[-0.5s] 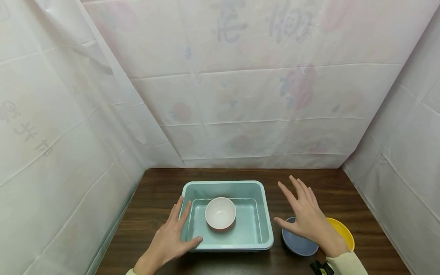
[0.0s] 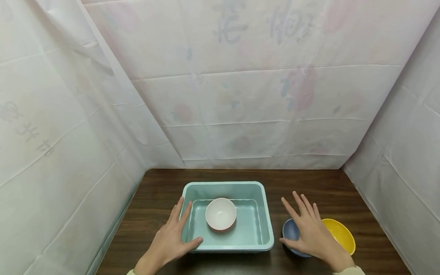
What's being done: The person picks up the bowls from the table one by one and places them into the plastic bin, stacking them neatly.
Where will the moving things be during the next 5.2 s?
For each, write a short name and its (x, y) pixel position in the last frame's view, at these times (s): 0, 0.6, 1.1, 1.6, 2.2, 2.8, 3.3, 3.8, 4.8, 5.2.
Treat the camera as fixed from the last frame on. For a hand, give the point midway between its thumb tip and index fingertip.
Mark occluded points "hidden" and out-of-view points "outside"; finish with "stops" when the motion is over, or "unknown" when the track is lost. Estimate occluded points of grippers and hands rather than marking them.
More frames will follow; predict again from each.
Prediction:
blue bowl: (298, 236) (298, 236) (298, 236) (298, 236) (297, 236) (299, 225) (299, 213) (296, 200) (279, 188) (269, 185)
right hand: (275, 220) (277, 230) (279, 235) (280, 237) (280, 237) (282, 225) (283, 212) (280, 199) (264, 187) (253, 185)

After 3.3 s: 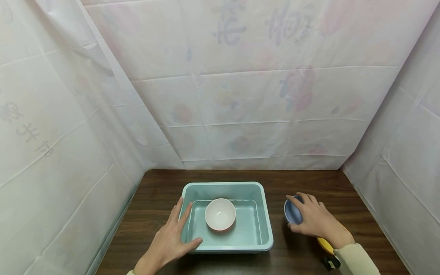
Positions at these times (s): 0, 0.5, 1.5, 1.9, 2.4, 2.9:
blue bowl: (298, 212) (295, 200) (278, 188) (268, 185) (253, 187) (240, 189)
right hand: (282, 212) (279, 199) (263, 187) (252, 185) (238, 189) (224, 193)

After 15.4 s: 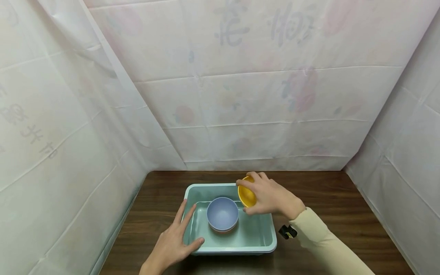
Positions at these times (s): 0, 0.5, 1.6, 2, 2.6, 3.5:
yellow bowl: (251, 192) (239, 194) (226, 205) (222, 211) stops
right hand: (235, 197) (224, 201) (209, 213) (204, 218) stops

